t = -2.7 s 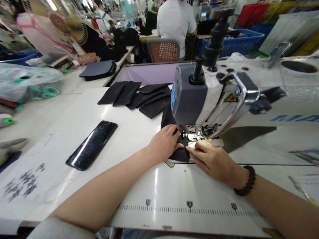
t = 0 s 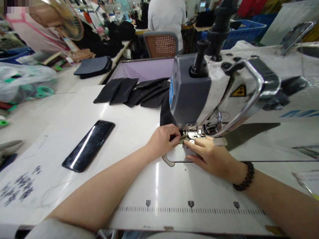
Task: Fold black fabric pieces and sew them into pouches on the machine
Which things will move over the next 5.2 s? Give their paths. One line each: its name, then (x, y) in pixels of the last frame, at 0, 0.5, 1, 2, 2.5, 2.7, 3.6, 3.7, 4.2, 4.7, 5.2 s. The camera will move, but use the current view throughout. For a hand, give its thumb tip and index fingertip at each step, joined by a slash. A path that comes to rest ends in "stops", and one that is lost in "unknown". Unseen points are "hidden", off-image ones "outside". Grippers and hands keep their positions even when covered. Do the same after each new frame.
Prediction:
black folded fabric pouch: (168, 116) (168, 117) (168, 118) (167, 116) (166, 115) (166, 114) (155, 151) (154, 150) (155, 140) (154, 128) (154, 125)
left hand: (178, 137)/(179, 142) (183, 143)/(182, 146) (183, 143)/(182, 145) (181, 139)/(180, 141) (181, 143)/(181, 140) (180, 143)/(180, 140) (182, 169)/(184, 163) (182, 170)/(184, 164) (180, 157)/(184, 150) (179, 140)/(182, 139) (173, 140)/(179, 132)
right hand: (188, 156)/(185, 143) (188, 157)/(185, 148) (189, 155)/(186, 142) (189, 155)/(186, 142) (188, 155)/(184, 141) (188, 155)/(184, 141) (192, 172)/(188, 163) (192, 173)/(189, 165) (191, 160)/(188, 151) (190, 156)/(187, 146) (190, 156)/(187, 145)

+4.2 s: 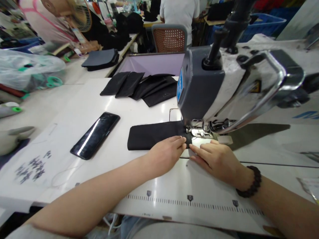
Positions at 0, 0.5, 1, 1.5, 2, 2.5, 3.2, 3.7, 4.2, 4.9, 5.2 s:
black folded fabric pouch: (159, 135) (158, 122) (157, 120) (164, 134) (174, 134) (176, 127) (177, 124) (175, 122) (173, 114) (172, 112) (171, 112)
left hand: (182, 153)/(187, 147) (182, 137)/(184, 135) (176, 136)/(182, 129) (144, 134)/(145, 115) (184, 158)/(185, 144) (183, 148)/(184, 136) (183, 144)/(185, 135) (185, 146)/(184, 145) (184, 136)/(184, 137) (184, 132)/(184, 134) (184, 134)/(185, 133)
right hand: (192, 156)/(191, 148) (192, 153)/(190, 142) (192, 153)/(190, 142) (195, 153)/(190, 145) (193, 167)/(188, 154) (191, 158)/(188, 146) (190, 156)/(188, 144) (192, 154)/(189, 143) (191, 152)/(189, 139) stops

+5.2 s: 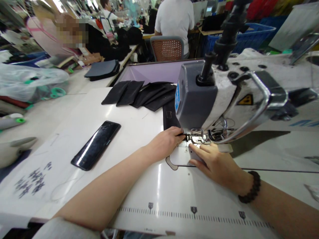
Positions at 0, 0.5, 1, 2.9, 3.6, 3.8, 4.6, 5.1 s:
black folded fabric pouch: (171, 119) (171, 119) (161, 151) (150, 110) stops
black fabric piece with olive labeled side: (253, 140) (253, 140) (253, 140) (253, 140) (248, 141) (252, 140) (291, 228) (183, 195)
left hand: (185, 140)/(186, 140) (184, 142)/(185, 141) (186, 172)/(183, 167) (163, 128)/(167, 123) (168, 181)/(179, 167) (180, 191)/(192, 178) (239, 213)/(255, 205) (143, 193)/(148, 195)
right hand: (193, 159)/(190, 146) (192, 159)/(190, 146) (196, 173)/(192, 161) (229, 142)/(230, 147) (256, 136)/(248, 133) (239, 149)/(231, 145) outside (243, 236)/(210, 207)

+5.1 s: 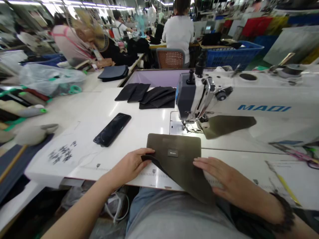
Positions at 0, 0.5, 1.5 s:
black fabric piece with olive labeled side: (177, 159) (176, 147) (174, 149)
left hand: (149, 159)/(152, 163) (149, 154)/(149, 136) (150, 151)/(154, 143)
right hand: (214, 183)/(195, 167) (195, 153)/(200, 137) (191, 153)/(191, 146)

